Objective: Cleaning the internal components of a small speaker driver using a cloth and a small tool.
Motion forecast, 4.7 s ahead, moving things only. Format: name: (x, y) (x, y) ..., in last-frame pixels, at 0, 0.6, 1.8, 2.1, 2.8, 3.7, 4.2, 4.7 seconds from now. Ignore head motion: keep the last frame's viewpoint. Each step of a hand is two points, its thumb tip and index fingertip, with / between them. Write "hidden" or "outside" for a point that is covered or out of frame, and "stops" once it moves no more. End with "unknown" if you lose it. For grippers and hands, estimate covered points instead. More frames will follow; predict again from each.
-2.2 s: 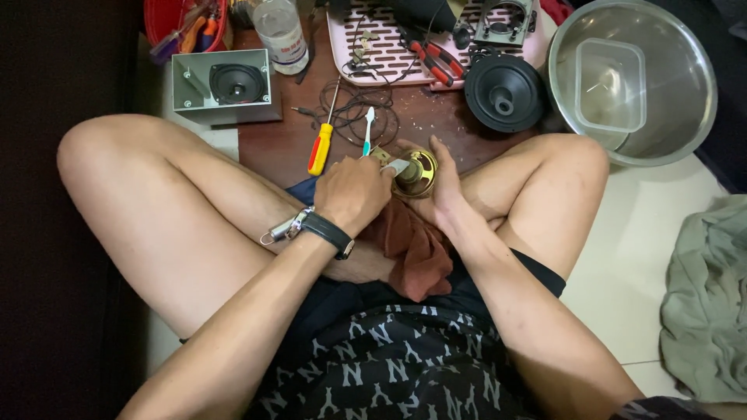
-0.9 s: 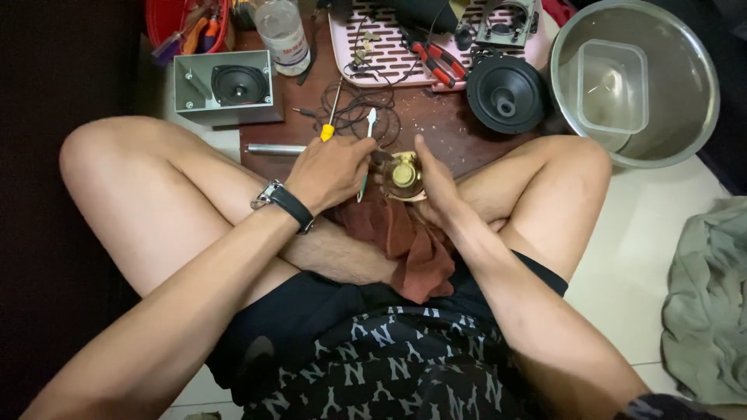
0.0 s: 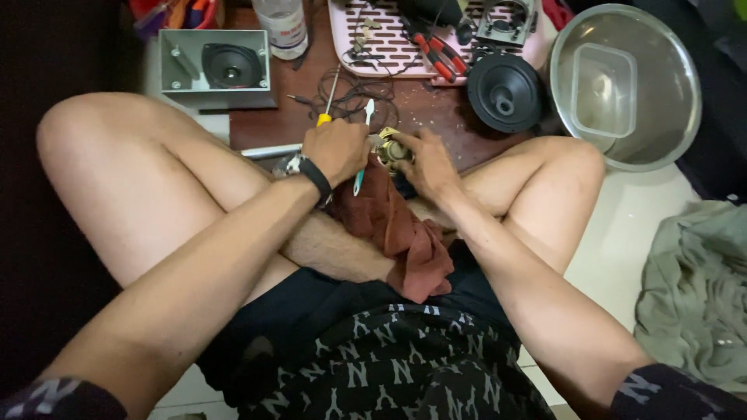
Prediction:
steel knife with metal handle: (294, 149) (291, 143) (309, 133) (276, 144) (286, 151) (304, 150) (303, 157) (304, 159)
left hand: (367, 140)/(360, 144) (375, 138)/(357, 142) (375, 139)/(367, 142) (378, 146)/(367, 159) (382, 141)/(370, 147) (378, 137)/(369, 144) (380, 141)/(370, 144) (382, 144)/(369, 148)
right hand: (398, 167)/(394, 140) (398, 161)/(398, 143) stops

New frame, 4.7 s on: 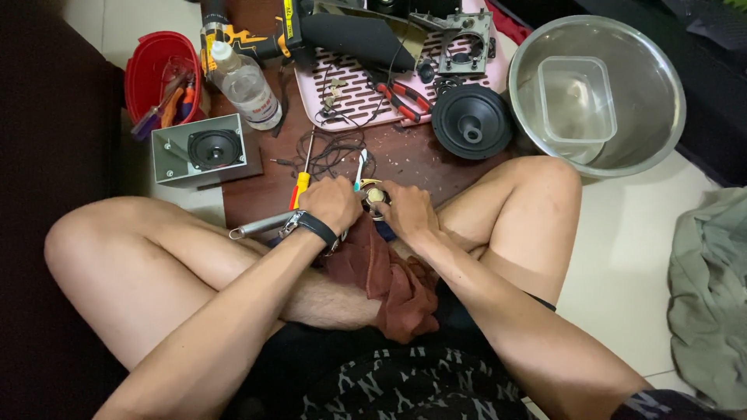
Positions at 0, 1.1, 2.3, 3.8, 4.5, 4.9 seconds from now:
small brass speaker driver: (373, 196) (373, 196) (374, 197) (405, 190) (399, 197) (399, 194)
steel knife with metal handle: (280, 220) (268, 230) (275, 229) (238, 219) (251, 196) (251, 196)
left hand: (350, 195)/(342, 199) (355, 195)/(338, 197) (351, 194)/(337, 198) (300, 183)/(288, 175) (350, 199)/(340, 196) (398, 203)/(396, 204)
right hand: (379, 207)/(378, 189) (377, 207)/(377, 190) (376, 207)/(376, 191) (429, 169)/(392, 183) (418, 167)/(378, 185) (410, 170)/(382, 182)

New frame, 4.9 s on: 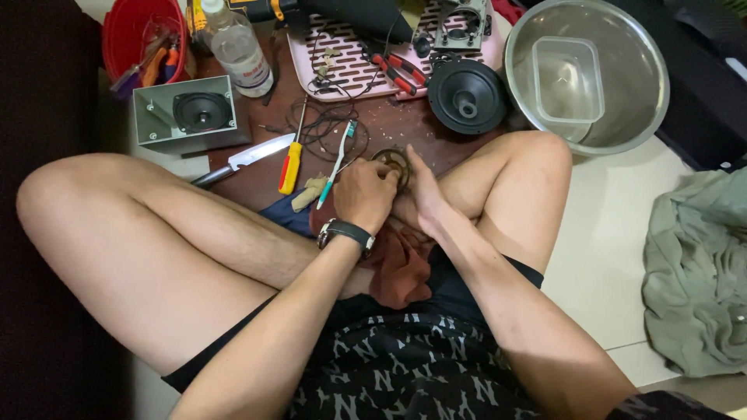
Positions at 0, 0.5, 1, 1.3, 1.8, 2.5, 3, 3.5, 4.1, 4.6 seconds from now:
small brass speaker driver: (393, 167) (394, 169) (392, 168) (393, 174) (395, 174) (392, 179) (387, 178) (390, 181) (386, 182) (383, 178)
left hand: (394, 172)/(391, 174) (393, 173)/(389, 184) (394, 177)/(391, 180) (391, 175)/(391, 178) (384, 176)/(382, 168) (387, 186)/(391, 182) (370, 178)/(373, 170) (385, 182)/(383, 181) (376, 180)/(376, 165) (276, 134)/(279, 127)

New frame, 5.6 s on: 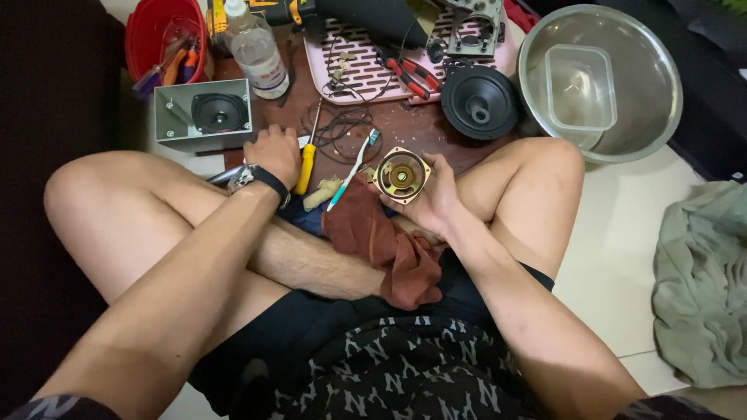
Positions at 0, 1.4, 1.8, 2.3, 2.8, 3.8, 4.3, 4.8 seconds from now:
steel knife with metal handle: (237, 171) (310, 189) (315, 189) stops
left hand: (292, 149)/(287, 142) (392, 180)/(377, 182) (404, 192)/(384, 182) (400, 186)/(374, 183) (399, 183)/(374, 184) (398, 181)/(376, 186) (405, 179)/(382, 187) (402, 183)/(374, 181)

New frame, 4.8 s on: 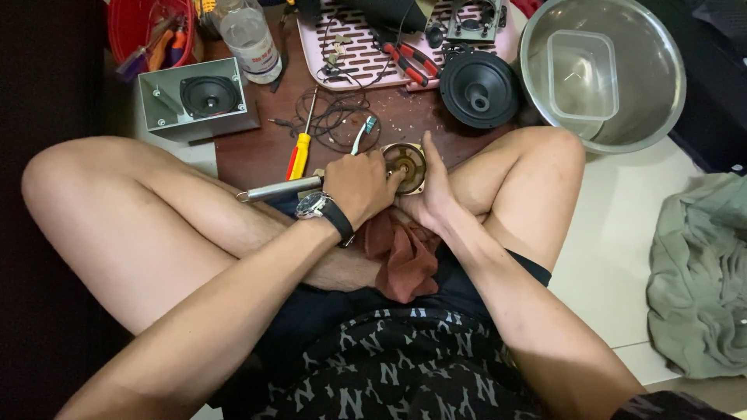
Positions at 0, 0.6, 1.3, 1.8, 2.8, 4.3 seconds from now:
small brass speaker driver: (405, 169) (403, 170) (402, 171) (397, 172) (395, 177) (391, 177)
steel knife with metal handle: (310, 183) (312, 189) (311, 189) (286, 191) (301, 223) (287, 181)
left hand: (400, 173)/(371, 171) (397, 171)/(372, 175) (396, 172)/(371, 173) (372, 169)/(364, 168) (384, 175)/(356, 180) (380, 171)/(355, 168)
right hand: (427, 132)/(386, 146) (418, 134)/(389, 151) (420, 134)/(381, 154) (412, 147)/(387, 161) (407, 142)/(379, 166) (404, 145)/(378, 168)

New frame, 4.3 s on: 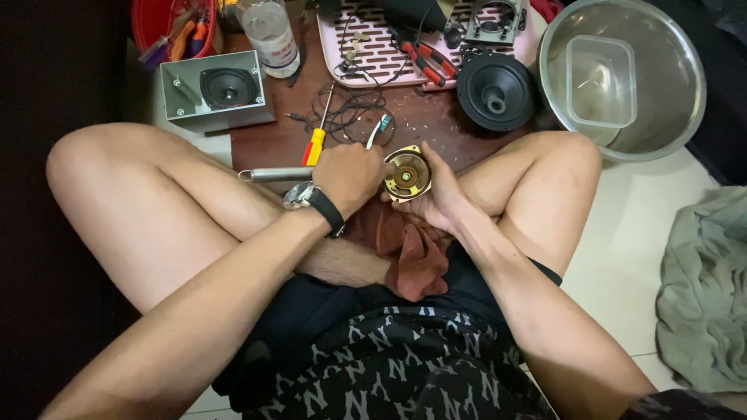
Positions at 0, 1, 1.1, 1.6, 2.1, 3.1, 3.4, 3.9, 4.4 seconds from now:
steel knife with metal handle: (303, 174) (298, 172) (298, 168) (297, 169) (299, 170) (299, 165) (298, 159) stops

